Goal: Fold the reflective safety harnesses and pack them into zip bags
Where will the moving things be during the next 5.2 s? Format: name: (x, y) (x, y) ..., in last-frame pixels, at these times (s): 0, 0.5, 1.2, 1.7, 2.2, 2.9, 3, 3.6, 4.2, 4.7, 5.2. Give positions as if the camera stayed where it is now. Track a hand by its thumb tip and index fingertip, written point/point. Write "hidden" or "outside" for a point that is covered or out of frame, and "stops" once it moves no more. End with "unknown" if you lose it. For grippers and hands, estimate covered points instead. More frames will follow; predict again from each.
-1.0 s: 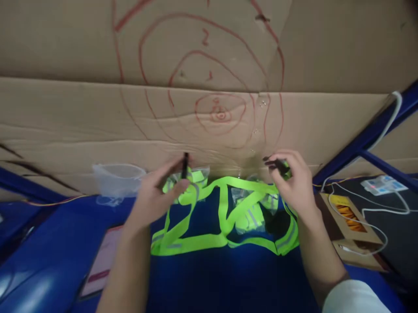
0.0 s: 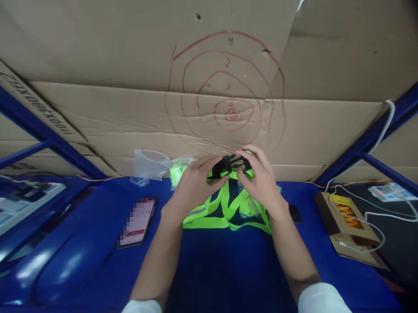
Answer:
neon green reflective harness with black buckle: (225, 200) (226, 197) (223, 194) (224, 190) (233, 183) (236, 180) (234, 181) (229, 180) (235, 184) (228, 191) (227, 184)
left hand: (227, 175)/(227, 159) (231, 172)/(229, 156) (226, 169)/(225, 153) (226, 173)/(224, 145) (240, 174)/(241, 166) (235, 177)/(237, 168) (236, 176)/(236, 164) (238, 176)/(235, 164) (225, 188)/(227, 151) (237, 181)/(233, 159) (233, 166)/(230, 162)
right hand: (241, 167)/(234, 153) (243, 163)/(237, 148) (229, 172)/(229, 143) (228, 176)/(226, 160) (235, 158)/(238, 163) (245, 156)/(240, 159) (245, 154)/(239, 157) (241, 164)/(235, 156) (244, 162)/(246, 156) (234, 157)/(238, 149) (233, 157)/(230, 161)

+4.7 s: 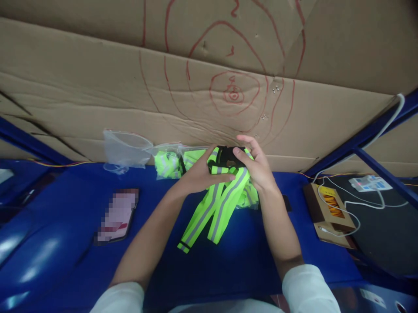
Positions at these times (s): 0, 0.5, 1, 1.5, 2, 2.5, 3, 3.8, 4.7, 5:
neon green reflective harness with black buckle: (223, 187) (222, 178) (220, 177) (218, 176) (222, 184) (231, 181) (230, 179) (225, 178) (208, 177) (218, 171)
left hand: (235, 175)/(230, 150) (230, 158)/(225, 152) (231, 169)/(226, 141) (231, 162)/(229, 148) (236, 179)/(235, 164) (241, 177)/(243, 170) unknown
right hand: (233, 148)/(236, 138) (231, 148)/(226, 151) (233, 148)/(228, 151) (228, 153)/(223, 154) (231, 165)/(231, 158) (239, 147)/(241, 146) (247, 142)/(247, 142) (238, 144)/(240, 141) (218, 165)/(216, 153) (228, 155)/(230, 152)

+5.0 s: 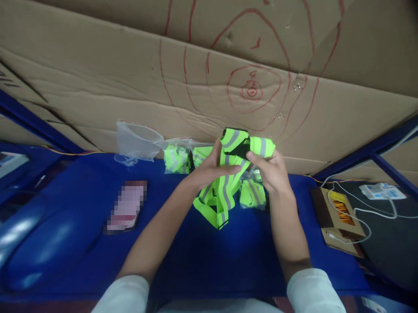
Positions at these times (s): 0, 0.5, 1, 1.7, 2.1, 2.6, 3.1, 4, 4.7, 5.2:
neon green reflective harness with black buckle: (232, 170) (230, 178) (232, 174) (240, 174) (234, 175) (235, 169) (246, 174) (239, 167) (228, 153) (230, 147)
left hand: (243, 168)/(237, 145) (234, 147)/(246, 160) (244, 165)/(241, 156) (249, 193)/(252, 191) (241, 176)/(247, 174) (244, 173)/(244, 160) (252, 187)/(253, 180) (245, 173)/(236, 142) (221, 139)/(222, 139) (233, 150)/(216, 128)
right hand: (245, 155)/(245, 150) (247, 159)/(235, 147) (248, 166)/(241, 147) (253, 149)/(251, 140) (248, 162)/(234, 155) (238, 168)/(237, 144) (250, 158)/(251, 144) (240, 163)/(242, 148) (235, 162)/(230, 155) (236, 151)/(237, 134)

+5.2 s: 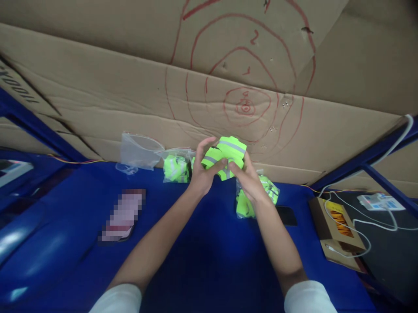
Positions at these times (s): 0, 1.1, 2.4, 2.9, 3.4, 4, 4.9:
neon green reflective harness with black buckle: (225, 156) (232, 177) (256, 232) (261, 220) (252, 219) (246, 203) (231, 183)
clear plastic zip bag: (140, 151) (140, 151) (204, 212) (203, 216) (203, 216) (203, 216) (206, 213)
left hand: (227, 160)/(213, 139) (214, 168)/(211, 144) (234, 235)/(237, 208) (249, 261)/(257, 206) (245, 243)/(250, 201) (237, 217)/(256, 186) (239, 201)/(235, 169)
right hand: (231, 160)/(233, 144) (233, 175)/(234, 165) (248, 241)/(263, 224) (258, 223)/(269, 207) (245, 226)/(259, 203) (240, 213)/(247, 184) (224, 189)/(230, 169)

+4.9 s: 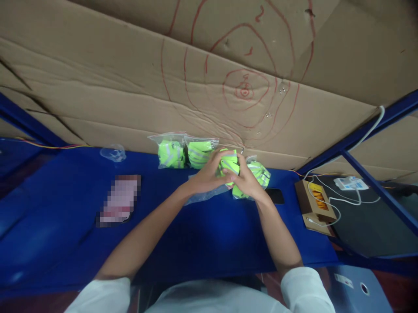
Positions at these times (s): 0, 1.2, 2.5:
neon green reflective harness with black buckle: (229, 165) (199, 146) (218, 167)
clear plastic zip bag: (206, 192) (210, 168) (228, 177)
left hand: (237, 180)/(233, 152) (217, 154)/(188, 131) (217, 161)/(222, 150)
right hand: (223, 171)/(228, 153) (214, 173)/(218, 158) (224, 166)/(229, 136)

